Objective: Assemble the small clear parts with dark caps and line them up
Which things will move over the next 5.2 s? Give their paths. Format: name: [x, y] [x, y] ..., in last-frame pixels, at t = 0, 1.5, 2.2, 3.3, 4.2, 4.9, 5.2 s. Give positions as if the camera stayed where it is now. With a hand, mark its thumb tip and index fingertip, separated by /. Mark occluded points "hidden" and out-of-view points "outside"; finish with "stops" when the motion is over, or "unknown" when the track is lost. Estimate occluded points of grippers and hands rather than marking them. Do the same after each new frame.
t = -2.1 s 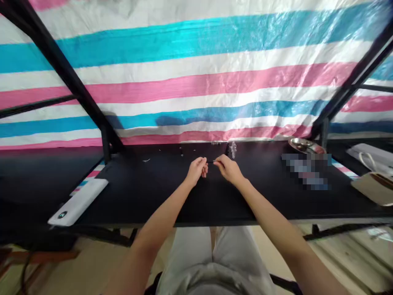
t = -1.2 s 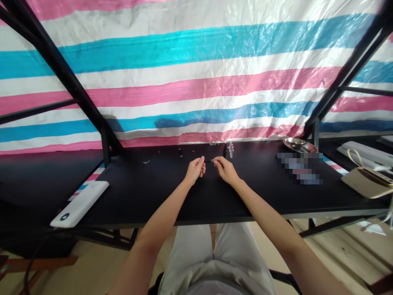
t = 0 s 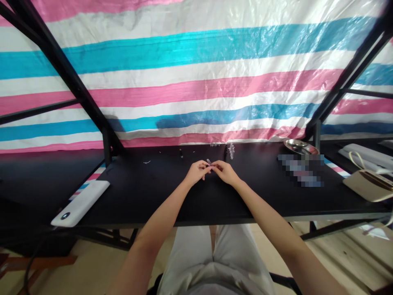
small clear part: [209, 162] [232, 157] [230, 159] [233, 158] stops
small dark cap: [209, 166] [232, 156] [225, 156] stops
left hand: [211, 168]/[209, 167] [209, 167]/[209, 168] [209, 167]/[210, 168] [209, 168]/[209, 169] [194, 164]/[193, 166] [185, 155]/[177, 149] [185, 153]/[184, 153]
right hand: [212, 167]/[211, 167] [232, 160]/[233, 161] [226, 160]/[227, 161] [232, 161]/[233, 162] [234, 158]/[239, 160] [237, 157]/[239, 159] [237, 157]/[240, 159]

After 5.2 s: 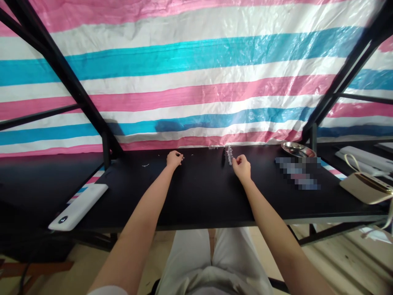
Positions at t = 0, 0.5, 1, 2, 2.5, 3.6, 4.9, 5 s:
small clear part: [183, 158] [204, 161] [205, 168] [207, 168] [207, 168] [205, 166] [206, 172] [206, 171]
small dark cap: [181, 156] [199, 162] [200, 168] [200, 167] [201, 168] [199, 165] [203, 172] [204, 172]
left hand: [183, 156]/[182, 156] [201, 162]/[200, 159] [204, 170]/[203, 166] [201, 167]/[200, 169] [197, 165]/[197, 174] [194, 162]/[194, 171] [206, 174]/[205, 172] [207, 175]/[205, 172]
right hand: [235, 160]/[237, 162] [209, 160]/[210, 162] [208, 165]/[209, 173] [210, 165]/[210, 172] [209, 168]/[208, 172] [208, 170]/[206, 167] [206, 176]/[207, 180] [207, 177]/[208, 180]

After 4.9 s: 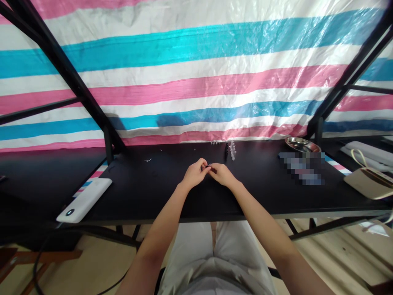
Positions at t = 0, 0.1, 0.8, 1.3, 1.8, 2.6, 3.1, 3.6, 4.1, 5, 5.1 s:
small clear part: [209, 166] [210, 166] [230, 161] stops
small dark cap: [206, 166] [206, 166] [227, 161] [226, 161] [226, 161] [226, 161] [226, 161] [225, 161] [225, 160] [223, 163] [221, 162]
left hand: [209, 169]/[208, 167] [210, 169]/[208, 167] [210, 173]/[210, 173] [210, 172]/[211, 171] [210, 173]/[211, 171] [215, 174]/[213, 175] [224, 170]/[222, 170] [223, 168]/[223, 163] [226, 167]/[228, 155] [223, 165]/[223, 164] [221, 163]/[220, 162]
right hand: [209, 171]/[210, 175] [210, 171]/[211, 175] [226, 161]/[229, 165] [231, 163]/[230, 163] [233, 163]/[235, 162] [234, 165]/[236, 162] [234, 165]/[235, 163] [234, 164]/[235, 163] [234, 164]/[235, 162] [234, 162]/[234, 163] [232, 164]/[232, 165]

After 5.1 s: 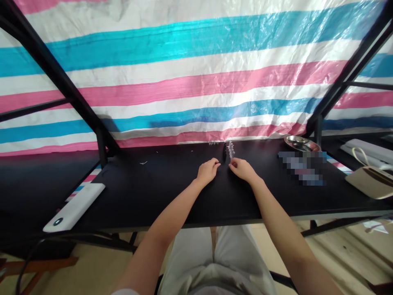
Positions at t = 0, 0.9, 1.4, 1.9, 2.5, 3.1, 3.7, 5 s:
small clear part: [231, 164] [225, 163] [224, 164] [224, 166] [223, 166] [223, 168] [222, 167] hidden
small dark cap: [219, 163] [219, 161] [221, 163] [222, 165] [220, 166] [220, 168] [218, 164] [176, 153]
left hand: [219, 165]/[218, 164] [218, 163]/[218, 161] [220, 164]/[222, 161] [221, 167]/[223, 163] [221, 169]/[222, 165] [223, 171]/[223, 168] [219, 167]/[219, 164] [179, 159]/[178, 158]
right hand: [230, 166]/[230, 166] [227, 169]/[227, 171] [226, 166]/[226, 168] [224, 169]/[221, 164] [223, 170]/[219, 165] [224, 171]/[218, 160] [224, 170]/[223, 167] [222, 172]/[221, 171]

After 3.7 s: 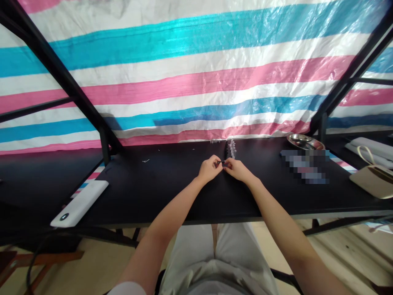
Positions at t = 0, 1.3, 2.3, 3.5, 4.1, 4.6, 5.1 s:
small clear part: [233, 156] [233, 156] [233, 156] [233, 156] [234, 156] [233, 157] [219, 161]
small dark cap: [226, 154] [226, 154] [226, 154] [226, 154] [214, 161] [207, 160] [210, 161]
small clear part: [223, 165] hidden [179, 155] stops
small dark cap: [220, 162] [178, 151] stops
left hand: [220, 165]/[220, 162] [181, 157]/[179, 156] [181, 159]/[177, 156] [226, 163]/[227, 151] [215, 164]/[215, 161] [207, 160]/[204, 160] [209, 161]/[207, 161]
right hand: [225, 168]/[224, 166] [223, 170]/[222, 170] [224, 171]/[223, 170] [233, 165]/[235, 166] [233, 159]/[236, 159] [233, 160]/[233, 161] [222, 165]/[223, 166]

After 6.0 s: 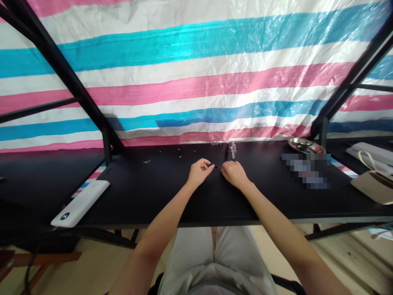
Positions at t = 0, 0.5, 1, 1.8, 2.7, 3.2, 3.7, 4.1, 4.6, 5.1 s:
small clear part: [220, 169] [219, 167] [219, 166] [219, 166] [208, 163] [185, 153] stops
small dark cap: [215, 166] [215, 166] [216, 166] [216, 167] [207, 160] [185, 149] stops
left hand: [214, 166]/[210, 166] [213, 168]/[211, 166] [214, 168]/[211, 167] [215, 170]/[212, 167] [186, 163]/[184, 167] [184, 165]/[182, 167] [186, 165]/[184, 168] [186, 164]/[184, 168] [191, 163]/[189, 167] [216, 166]/[215, 164]
right hand: [223, 170]/[224, 171] [222, 168]/[223, 168] [221, 168]/[219, 166] [220, 169]/[218, 166] [208, 165]/[208, 164] [185, 155]/[187, 155] [184, 158]/[185, 157] [184, 159]/[185, 157] [201, 163]/[203, 164] [231, 159]/[237, 158]

